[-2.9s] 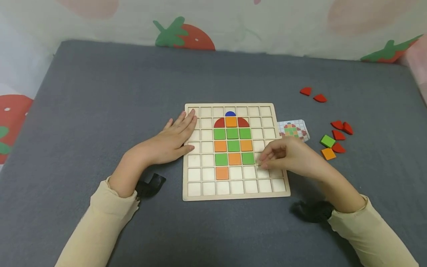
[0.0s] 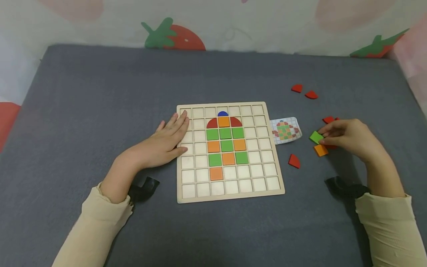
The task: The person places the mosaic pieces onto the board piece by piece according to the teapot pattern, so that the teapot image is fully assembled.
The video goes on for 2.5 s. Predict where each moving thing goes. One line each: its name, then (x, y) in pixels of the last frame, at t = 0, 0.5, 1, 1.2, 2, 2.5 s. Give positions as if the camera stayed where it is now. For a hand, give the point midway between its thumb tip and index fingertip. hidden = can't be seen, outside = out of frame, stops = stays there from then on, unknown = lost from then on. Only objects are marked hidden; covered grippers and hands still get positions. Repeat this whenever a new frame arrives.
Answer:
green square tile: (317, 137) (315, 138) (313, 138) (316, 135) (294, 135) hidden
right hand: (309, 138) (307, 139) (307, 139) (308, 135) (289, 134) unknown

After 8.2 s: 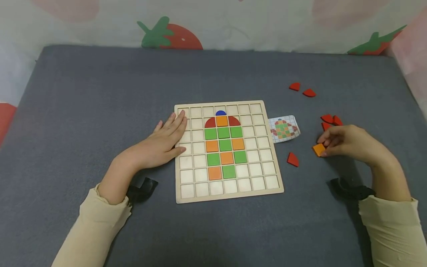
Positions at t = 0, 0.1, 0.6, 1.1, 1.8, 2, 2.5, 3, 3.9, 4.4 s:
orange square tile: (320, 150) (319, 150) (317, 151) (317, 151) (315, 152) (313, 152) (308, 155) (289, 159) (252, 160) (243, 165)
right hand: (310, 149) (310, 149) (308, 150) (308, 151) (307, 151) (307, 150) (302, 152) (285, 157) (250, 159) (241, 161)

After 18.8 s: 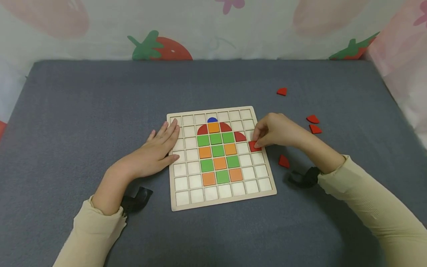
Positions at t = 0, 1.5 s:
right hand: (250, 145) (304, 129)

